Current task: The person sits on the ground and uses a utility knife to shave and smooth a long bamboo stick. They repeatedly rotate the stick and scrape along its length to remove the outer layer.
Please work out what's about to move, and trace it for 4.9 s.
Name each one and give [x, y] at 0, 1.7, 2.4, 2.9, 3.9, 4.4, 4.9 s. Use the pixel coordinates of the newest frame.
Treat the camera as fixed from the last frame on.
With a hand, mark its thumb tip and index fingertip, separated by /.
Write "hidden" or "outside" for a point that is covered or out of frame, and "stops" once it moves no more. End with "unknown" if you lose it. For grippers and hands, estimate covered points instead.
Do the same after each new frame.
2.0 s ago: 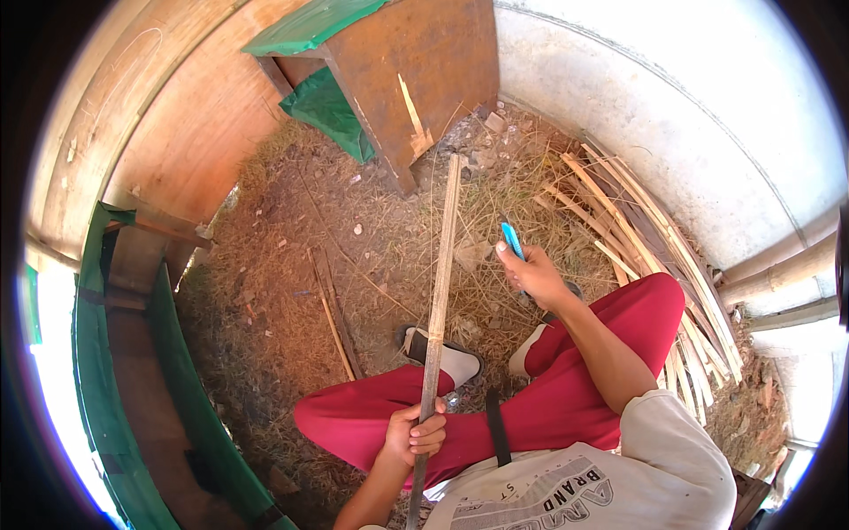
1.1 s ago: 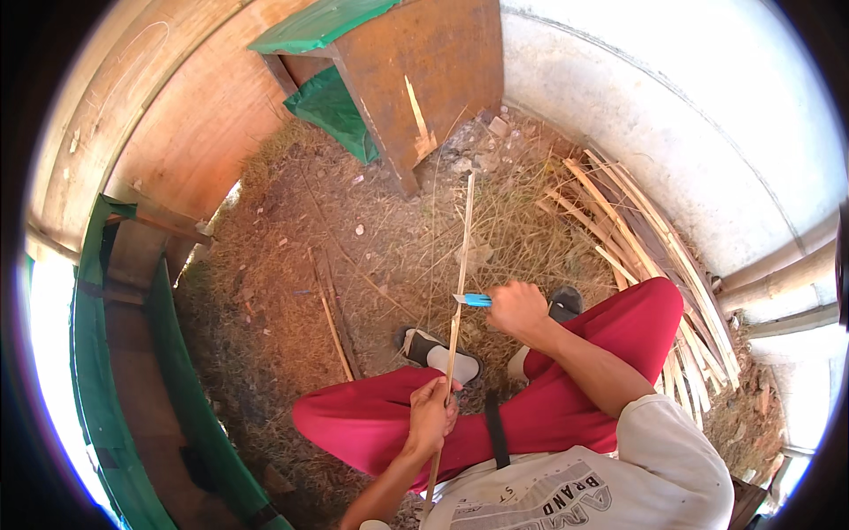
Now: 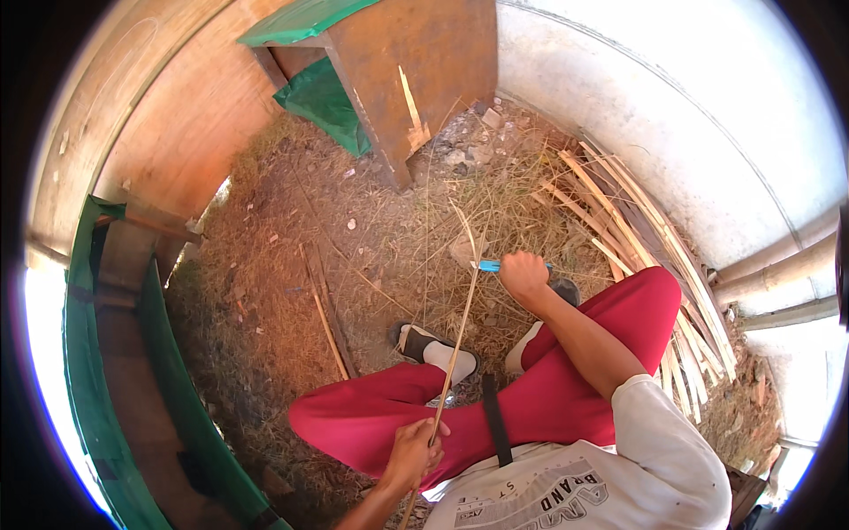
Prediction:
long bamboo strip: [451, 368] [454, 335] [454, 359] [451, 381] [452, 371] [431, 348] [436, 332]
blue utility knife: [496, 266] [481, 294] [487, 278] [502, 258] [508, 253] [505, 252] [484, 277]
left hand: [431, 419]/[445, 435] [445, 367]/[458, 381] [445, 386]/[456, 401] [432, 427]/[444, 442] [423, 422]/[435, 434] [421, 405]/[426, 410] [429, 369]/[436, 377]
right hand: [507, 266]/[512, 270] [493, 293]/[498, 295] [499, 278]/[503, 281] [518, 261]/[520, 264] [519, 260]/[520, 253] [494, 262]/[515, 264] [473, 287]/[490, 288]

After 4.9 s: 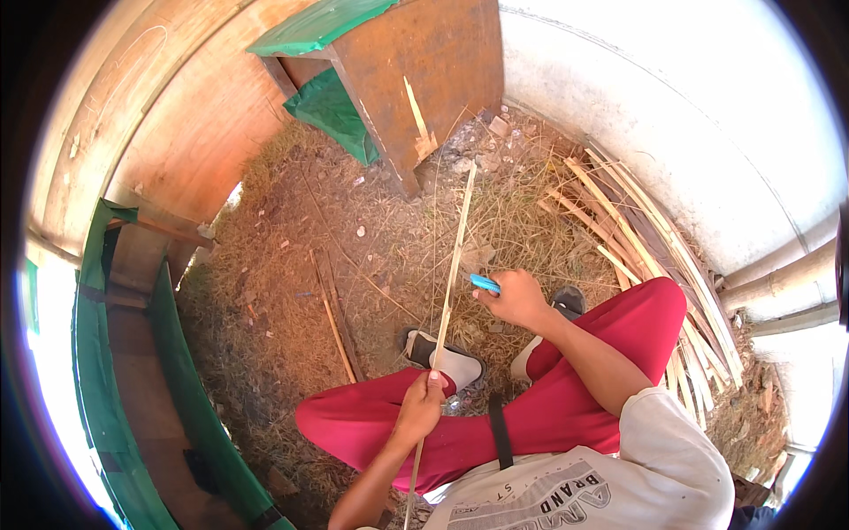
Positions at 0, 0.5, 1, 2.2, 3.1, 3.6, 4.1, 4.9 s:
long bamboo strip: [442, 338] [447, 324] [453, 326] [455, 347] [454, 381] [435, 404] [437, 356] [453, 338]
blue utility knife: [490, 285] [488, 286] [483, 292] [482, 296] [508, 271] [507, 266] [497, 271] [480, 294]
left hand: [434, 374]/[441, 382] [447, 361]/[440, 371] [445, 351]/[448, 365] [450, 365]/[453, 385] [431, 428]/[429, 456] [406, 461]/[409, 489] [416, 407]/[429, 437] [440, 366]/[452, 395]
right hand: [478, 294]/[495, 296] [480, 292]/[493, 294] [491, 300]/[495, 298] [492, 296]/[497, 298] [516, 270]/[517, 274] [520, 270]/[521, 272] [496, 280]/[504, 279] [491, 301]/[494, 298]

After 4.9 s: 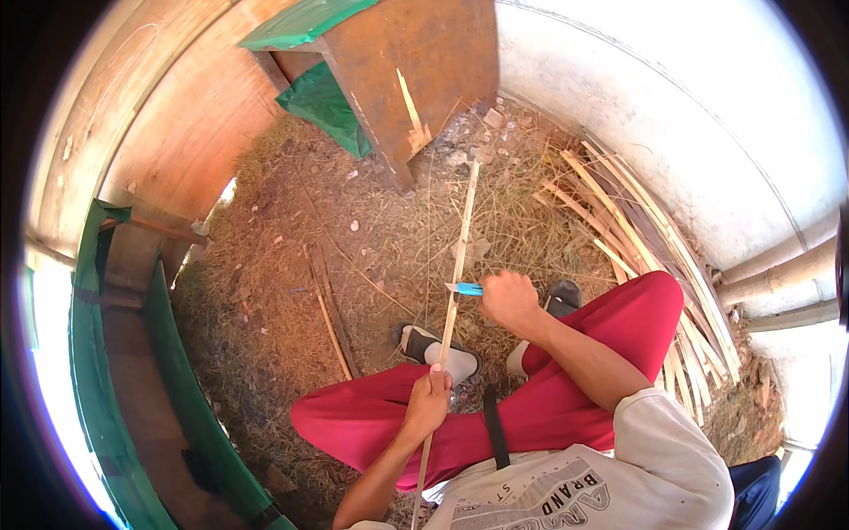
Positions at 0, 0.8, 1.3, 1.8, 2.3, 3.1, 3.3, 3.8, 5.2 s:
long bamboo strip: [447, 334] [449, 361] [440, 396] [422, 396] [417, 351] [440, 341] [442, 335] [443, 334] [442, 365]
blue utility knife: [475, 289] [478, 283] [487, 273] [505, 268] [485, 279] [471, 294] [471, 295] [467, 299] [478, 284]
left hand: [435, 362]/[447, 392] [434, 396]/[441, 427] [417, 443]/[425, 472] [393, 458]/[405, 487] [402, 394]/[419, 422] [424, 378]/[438, 408] [427, 373]/[441, 403] [427, 372]/[441, 402] [434, 408]/[444, 428]
right hand: [486, 296]/[489, 293] [491, 282]/[494, 284] [496, 270]/[500, 273] [515, 276]/[518, 275] [474, 276]/[466, 280] [477, 297]/[482, 294] [480, 299]/[483, 295] [470, 306]/[481, 305] [489, 282]/[493, 285]

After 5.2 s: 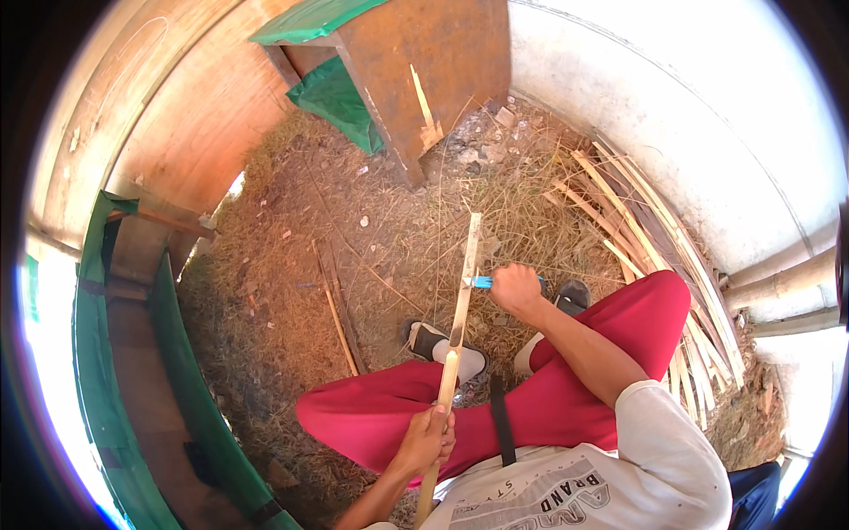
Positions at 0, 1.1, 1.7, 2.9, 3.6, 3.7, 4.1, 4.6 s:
long bamboo strip: [451, 362] [426, 379] [452, 333] [455, 383] [436, 364] [451, 358] [455, 349] [448, 328]
blue utility knife: [488, 282] [510, 257] [488, 294] [505, 268] [514, 259] [519, 253] [524, 253] [486, 287]
left hand: [442, 406]/[452, 425] [410, 442]/[420, 461] [441, 383]/[451, 403] [435, 442]/[444, 462] [422, 420]/[434, 437] [433, 414]/[444, 431] [436, 397]/[448, 415] [437, 368]/[447, 388]
right hand: [499, 280]/[504, 284] [517, 268]/[523, 269] [494, 305]/[499, 301] [514, 270]/[517, 274] [525, 271]/[526, 269] [530, 263]/[531, 261] [531, 262]/[534, 260] [481, 295]/[492, 293]

